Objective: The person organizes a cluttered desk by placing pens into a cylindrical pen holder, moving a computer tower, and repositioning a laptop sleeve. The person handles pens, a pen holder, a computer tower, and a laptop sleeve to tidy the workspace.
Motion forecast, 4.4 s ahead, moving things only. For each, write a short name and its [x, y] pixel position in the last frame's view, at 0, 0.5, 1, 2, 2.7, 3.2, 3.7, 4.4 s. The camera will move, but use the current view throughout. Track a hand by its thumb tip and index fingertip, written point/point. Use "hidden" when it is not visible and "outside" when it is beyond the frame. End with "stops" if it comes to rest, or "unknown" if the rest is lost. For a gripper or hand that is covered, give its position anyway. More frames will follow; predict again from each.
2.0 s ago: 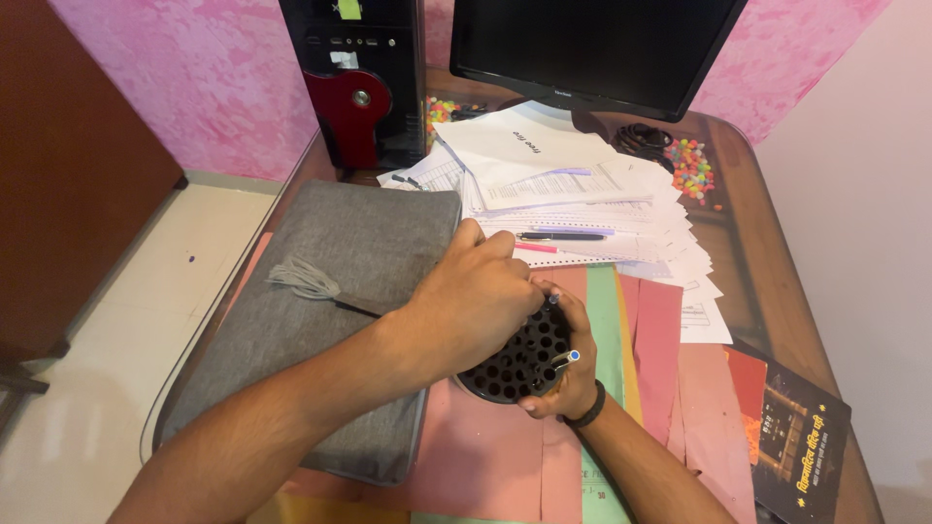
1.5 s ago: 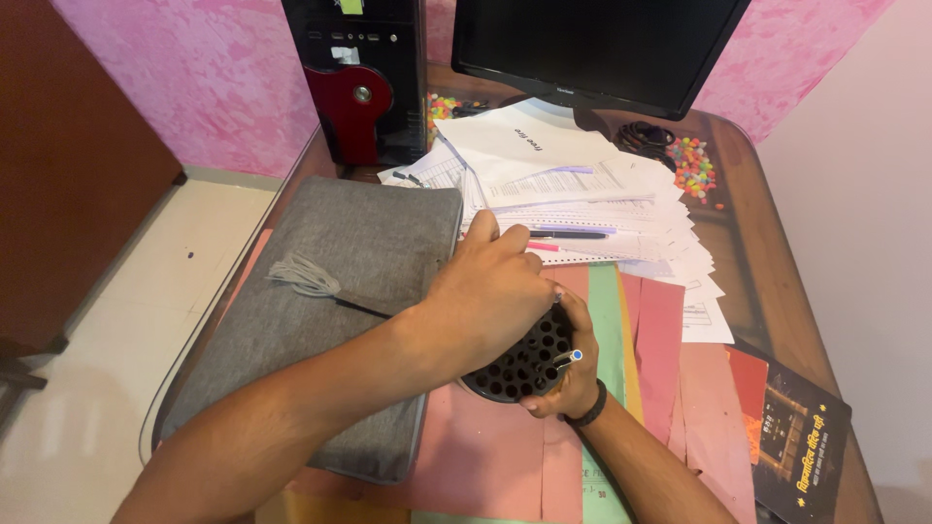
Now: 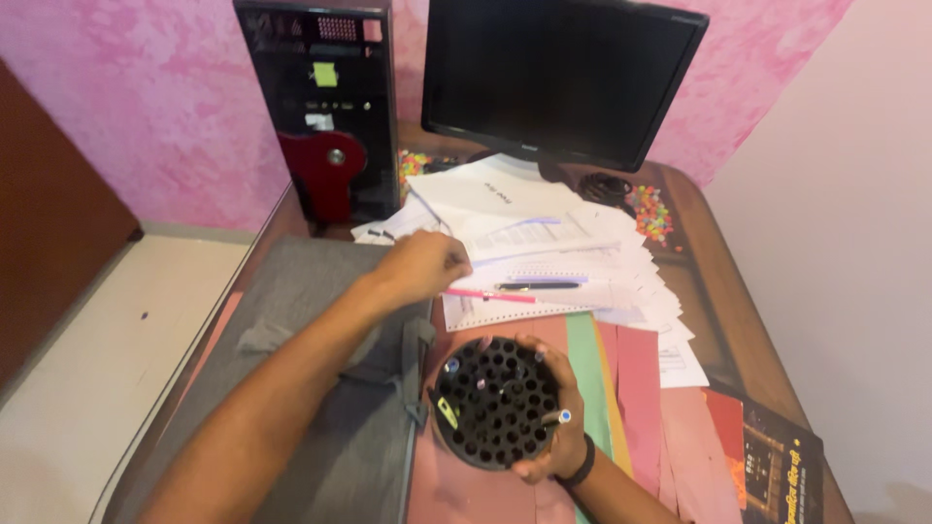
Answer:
black pen: [539, 285] [537, 287] [475, 263] [468, 439] hidden hidden hidden [478, 438]
left hand: [468, 271]/[463, 265] [498, 294]/[496, 291] [440, 258]/[442, 242] [488, 444]/[478, 425] [479, 469]/[476, 456] [475, 461]/[472, 453] [490, 468]/[484, 421] [456, 292]/[455, 283]

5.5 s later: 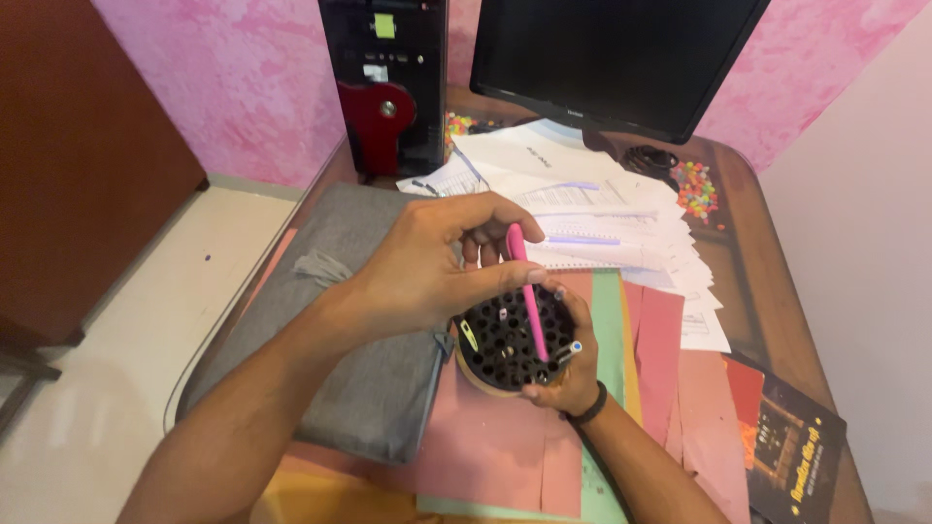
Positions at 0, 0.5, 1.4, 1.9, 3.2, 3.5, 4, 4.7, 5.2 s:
yellow pen holder with black perforated top: [514, 341] [520, 360] [536, 365] [516, 346] [523, 341] [519, 338] [523, 361] [533, 366] [520, 337]
pink pen: [527, 294] [550, 314] [543, 331] [540, 339] stops
lavender pen: [581, 240] [581, 240] [581, 240] [581, 240] [580, 226] [539, 223] [529, 347] [539, 344] [487, 418]
left hand: [531, 279]/[531, 242] [560, 330]/[554, 308] [541, 347]/[546, 344] [550, 289]/[545, 279] [550, 222]/[550, 218] [531, 205]/[529, 194] [544, 346]/[539, 328] [545, 358]/[543, 347] [488, 361]/[475, 328]
right hand: [522, 390]/[559, 288] [519, 392]/[556, 289] [517, 399]/[557, 292] [519, 394]/[555, 299] [536, 404]/[569, 299] [532, 395]/[565, 294] [520, 391]/[556, 288] stops

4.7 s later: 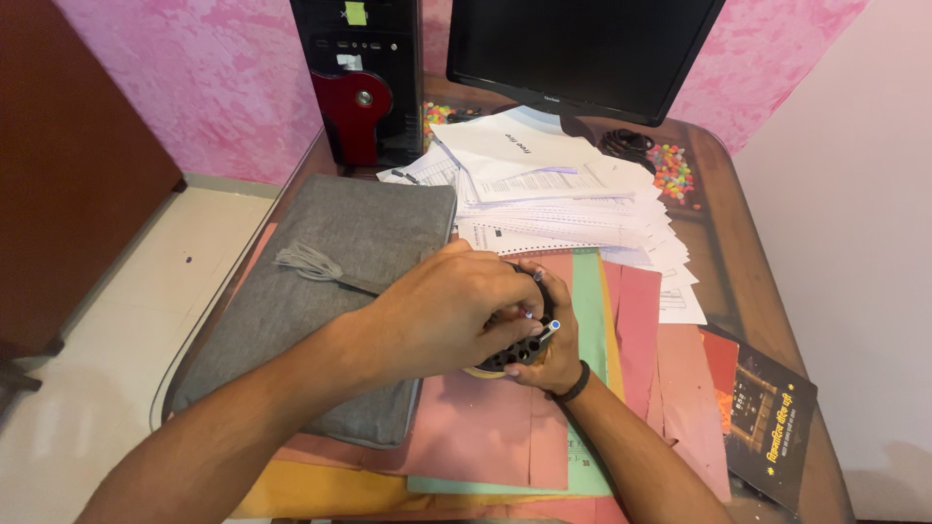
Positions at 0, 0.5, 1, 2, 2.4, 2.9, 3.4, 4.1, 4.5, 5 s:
yellow pen holder with black perforated top: [520, 344] [507, 316] [496, 319] [495, 317] [496, 317] [498, 315] [498, 315] [499, 317] [498, 315] [518, 307]
lavender pen: [524, 316] [477, 389] [486, 476] [488, 440] [484, 432] [475, 418] [388, 305] [373, 307] [386, 305] [356, 301]
left hand: [531, 329]/[528, 319] [476, 336]/[462, 306] [480, 424]/[493, 412] [510, 442]/[512, 431] [502, 433]/[507, 425] [506, 422]/[505, 418] [403, 334]/[378, 328] [351, 307]/[351, 306] [369, 300]/[369, 292] [437, 231]/[428, 226]
right hand: [507, 372]/[539, 268] [508, 371]/[542, 270] [503, 374]/[539, 272] [502, 376]/[540, 272] [504, 375]/[541, 272] [506, 375]/[542, 270] [507, 370]/[541, 268] [509, 369]/[542, 269] [508, 370]/[542, 268] [521, 360]/[567, 267]

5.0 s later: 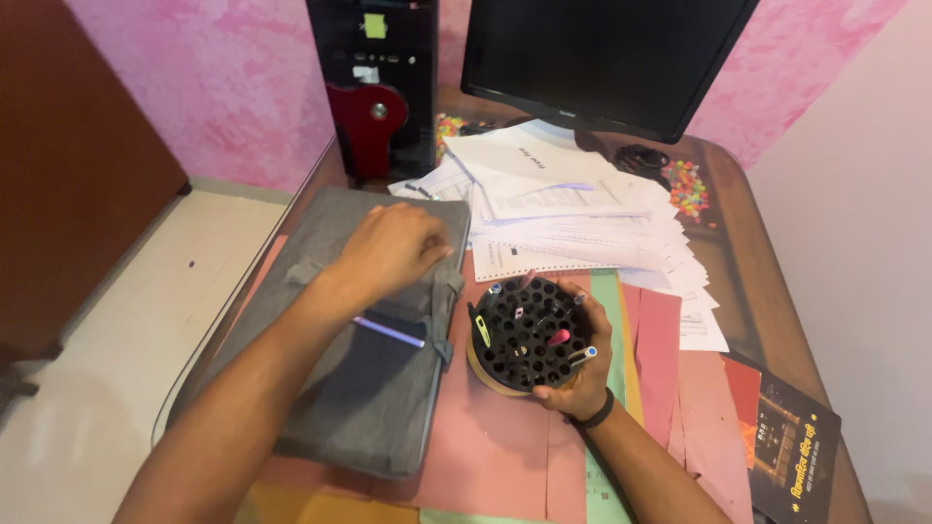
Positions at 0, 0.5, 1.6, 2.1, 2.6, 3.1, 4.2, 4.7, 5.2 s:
yellow pen holder with black perforated top: [530, 336] [533, 339] [533, 344] [527, 340] [520, 353] [532, 359] [552, 346] [561, 344] [548, 338]
lavender pen: [569, 186] [569, 186] [566, 183] [518, 200] [527, 336] [532, 346] hidden hidden hidden
left hand: [446, 253]/[438, 248] [543, 181]/[541, 180] [538, 183]/[539, 178] [527, 164]/[523, 155] [530, 337]/[535, 312] [548, 356]/[547, 332] [525, 380]/[522, 367] [535, 377]/[538, 364] [537, 388]/[537, 360]
right hand: [533, 393]/[582, 295] [543, 399]/[587, 301] [544, 409]/[583, 306] [535, 402]/[579, 302] [519, 402]/[566, 293] [520, 400]/[563, 294] [522, 405]/[566, 295] stops

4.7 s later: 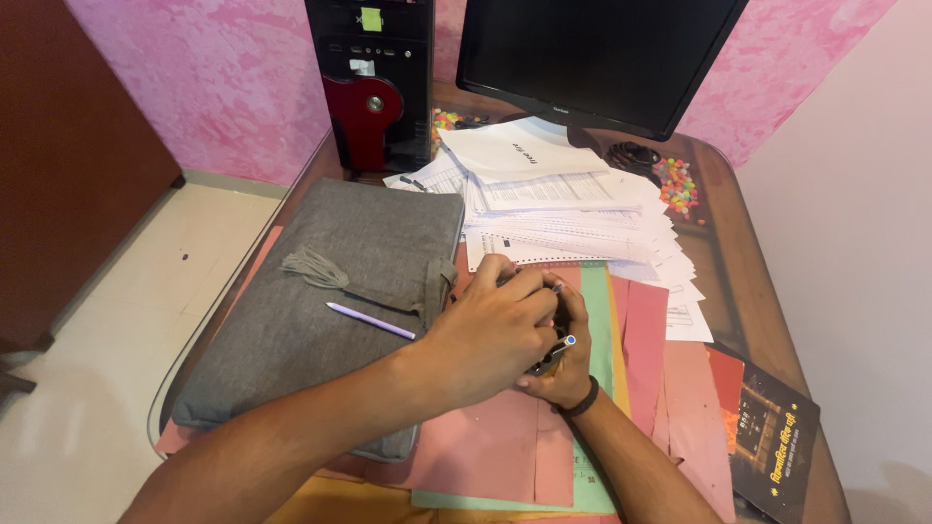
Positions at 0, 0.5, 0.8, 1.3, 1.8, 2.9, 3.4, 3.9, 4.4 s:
yellow pen holder with black perforated top: [553, 326] [542, 320] [514, 324] [514, 333] [514, 325] [785, 354] [797, 320] [791, 324] [778, 319]
left hand: [529, 354]/[532, 342] [531, 361]/[532, 335] [448, 353]/[442, 339] [440, 402]/[434, 334] [469, 371]/[453, 292] [705, 380]/[713, 305] [738, 330]/[747, 280] [741, 331]/[748, 296] [730, 322]/[733, 287]
right hand: [514, 382]/[560, 282] [517, 384]/[562, 282] [517, 380]/[563, 282] [519, 398]/[572, 285] [512, 396]/[564, 292] [754, 406]/[833, 351] [777, 359]/[828, 321] [782, 354]/[848, 317] [776, 352]/[841, 319]

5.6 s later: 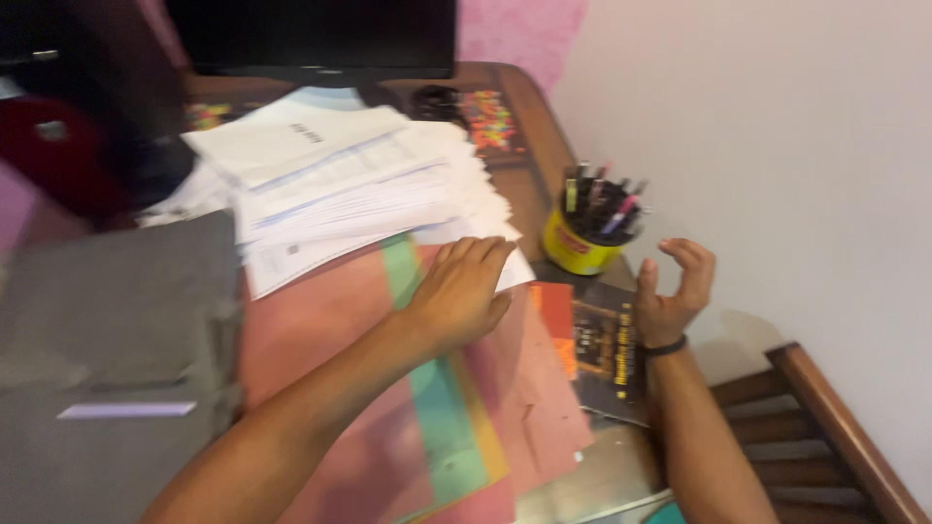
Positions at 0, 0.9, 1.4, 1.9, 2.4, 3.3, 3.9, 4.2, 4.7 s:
lavender pen: [128, 410] [128, 410] [133, 404] [435, 298] [439, 304] [397, 313] stops
gray laptop sleeve: [109, 371] [109, 371] [109, 371] [109, 371] [109, 371] [109, 371] [109, 371] [187, 338] [204, 325]
left hand: [505, 299]/[505, 244] [114, 457]/[100, 433] [123, 453]/[116, 432] [155, 451]/[144, 424] [350, 446]/[346, 417] [319, 450]/[311, 416] [32, 427]/outside [41, 374]/outside [72, 335]/[18, 318]
right hand: [647, 256]/[665, 244] [177, 417]/[162, 379] [187, 410]/[191, 395] [461, 330]/[471, 330] [456, 336]/[470, 333] [415, 377]/[437, 408] [198, 384]/[222, 335] [216, 341]/[249, 302] [224, 308]/[255, 282]

